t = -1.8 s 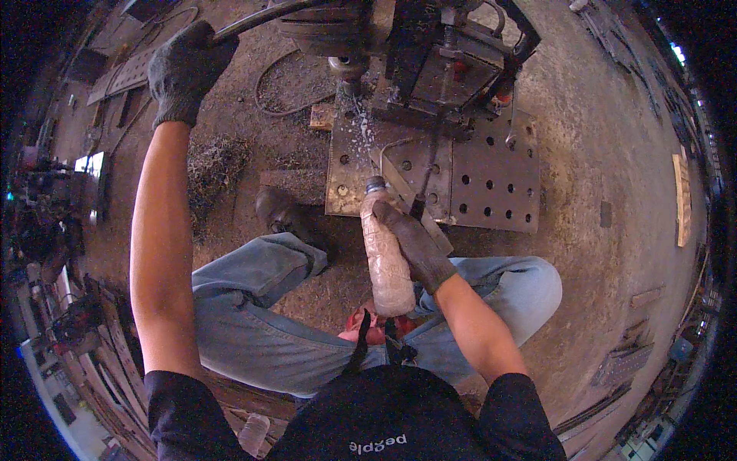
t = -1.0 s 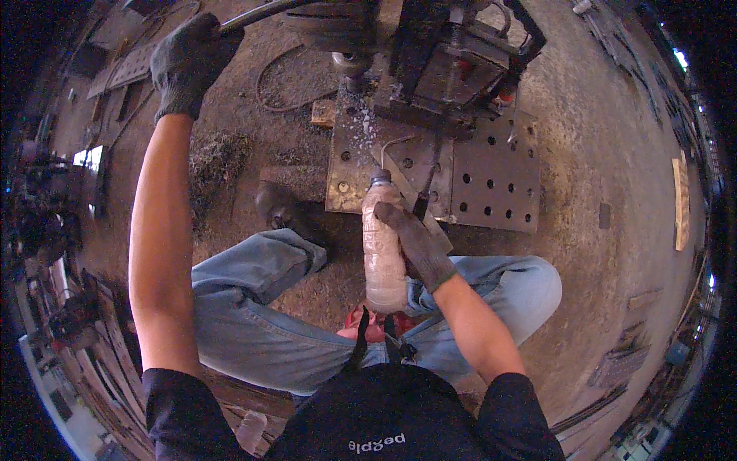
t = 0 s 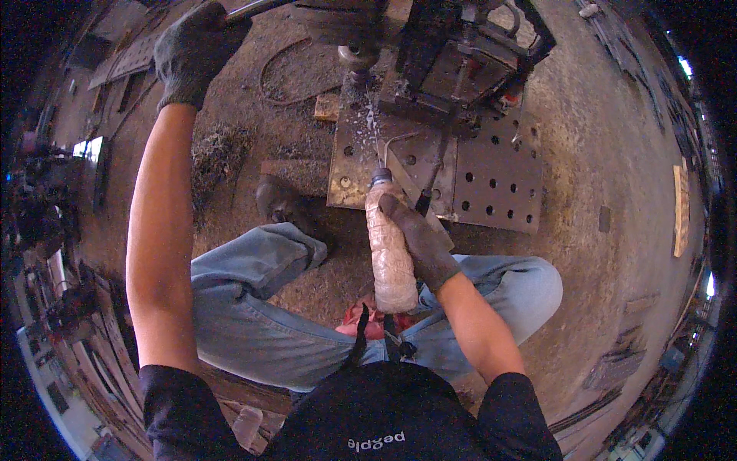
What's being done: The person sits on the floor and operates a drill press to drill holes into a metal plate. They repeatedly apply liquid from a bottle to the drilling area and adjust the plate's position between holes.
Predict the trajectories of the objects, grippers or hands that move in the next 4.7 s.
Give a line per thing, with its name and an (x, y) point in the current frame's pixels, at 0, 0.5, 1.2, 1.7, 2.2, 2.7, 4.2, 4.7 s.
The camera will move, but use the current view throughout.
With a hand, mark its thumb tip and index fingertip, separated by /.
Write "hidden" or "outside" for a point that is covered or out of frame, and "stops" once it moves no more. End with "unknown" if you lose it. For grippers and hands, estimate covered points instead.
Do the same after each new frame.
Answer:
three-spoke drill feed handle: (473, 7) outside outside outside outside outside outside (463, 6)

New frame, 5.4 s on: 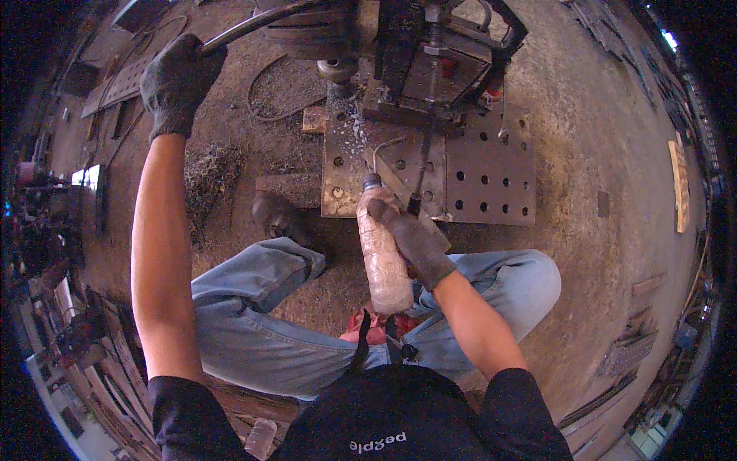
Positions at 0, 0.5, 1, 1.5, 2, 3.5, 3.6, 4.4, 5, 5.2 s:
three-spoke drill feed handle: (435, 8) (436, 7) (436, 7) (436, 7) (438, 8) (440, 5) (440, 5) (442, 4) outside outside
right hand: (375, 202)/(367, 213) (374, 203)/(365, 216) (372, 203)/(365, 213) (373, 202)/(371, 212) (374, 203)/(371, 213) (374, 205)/(367, 215) (375, 205)/(367, 215) (372, 208)/(368, 214) (358, 234)/(365, 208) (361, 223)/(365, 207)

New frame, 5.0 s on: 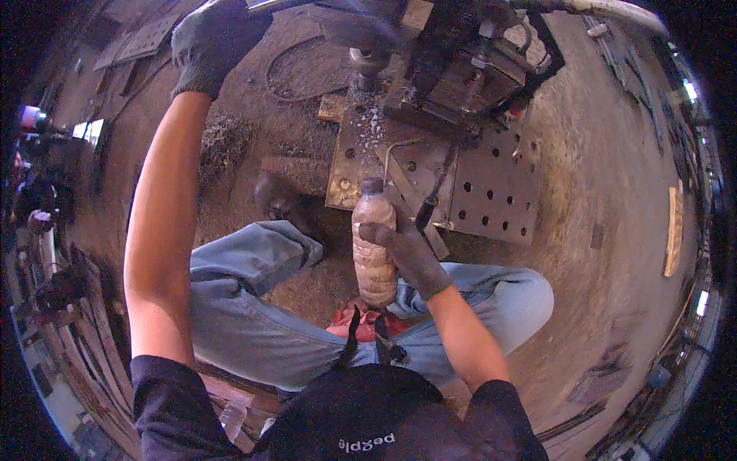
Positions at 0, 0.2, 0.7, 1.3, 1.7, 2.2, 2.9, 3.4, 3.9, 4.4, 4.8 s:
right hand: (364, 229)/(372, 204) (370, 219)/(373, 203) (386, 203)/(375, 208) (386, 203)/(379, 208) (385, 205)/(376, 211) (384, 204)/(375, 212) (386, 204)/(373, 211) (353, 238)/(369, 207) (343, 251)/(354, 222) (347, 250)/(360, 219) (359, 230)/(366, 213)

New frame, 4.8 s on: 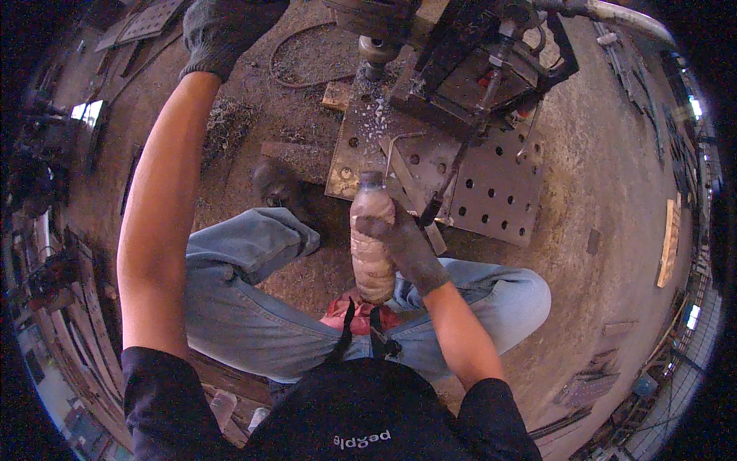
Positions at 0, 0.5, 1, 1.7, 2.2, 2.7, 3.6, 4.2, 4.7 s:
right hand: (361, 221)/(367, 204) (387, 194)/(375, 201) (385, 196)/(374, 202) (387, 197)/(373, 204) (386, 196)/(374, 205) (386, 195)/(374, 204) (349, 237)/(353, 217) (348, 240)/(354, 216) (359, 229)/(365, 211)

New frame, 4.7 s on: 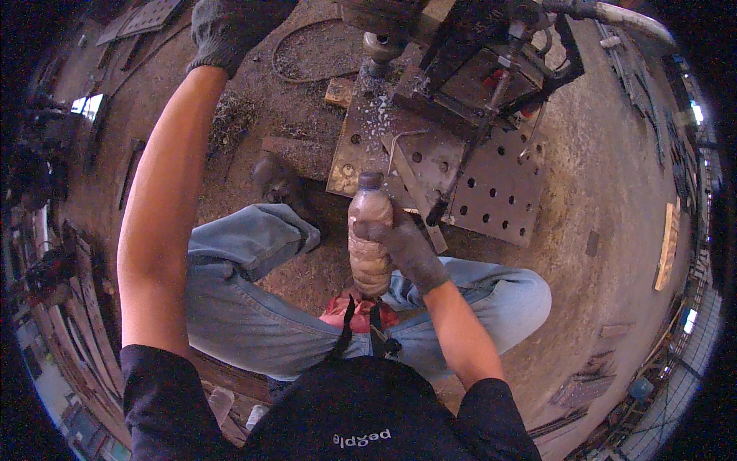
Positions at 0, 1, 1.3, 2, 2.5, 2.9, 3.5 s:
plastic squirt bottle: (370, 235) (386, 238) stops
left hand: outside outside outside outside/(261, 2) (298, 7)/(271, 13) (302, 10)/(277, 7) outside
right hand: (361, 226)/(366, 208) (390, 191)/(375, 200) (389, 194)/(379, 202) (387, 194)/(377, 202) (387, 196)/(380, 199) stops

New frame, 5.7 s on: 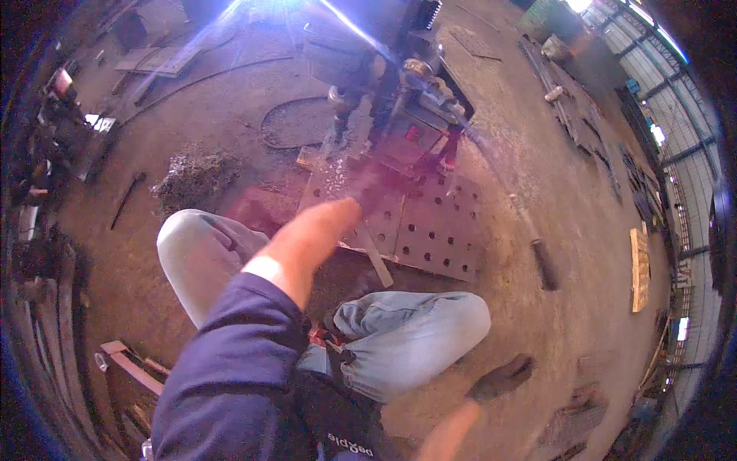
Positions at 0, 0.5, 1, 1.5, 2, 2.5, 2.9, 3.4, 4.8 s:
three-spoke drill feed handle: (417, 74) (463, 82) (450, 80) (435, 78) (440, 79) (441, 82) (446, 79) (436, 85) (461, 85)
flat metal bar: (367, 242) (367, 242) (367, 242) (367, 242) (367, 242) (367, 242) (374, 239) (409, 230) (339, 162)
left hand: (387, 185)/(381, 187) (302, 110)/(300, 117) (305, 125)/(296, 128) (424, 157)/(418, 143) (417, 144)/(405, 139) (403, 168)/(395, 163) (377, 264)/(384, 257) (410, 246)/(418, 232) (347, 173)/(341, 173)
right hand: (518, 359)/(525, 358) (469, 31)/outside unknown

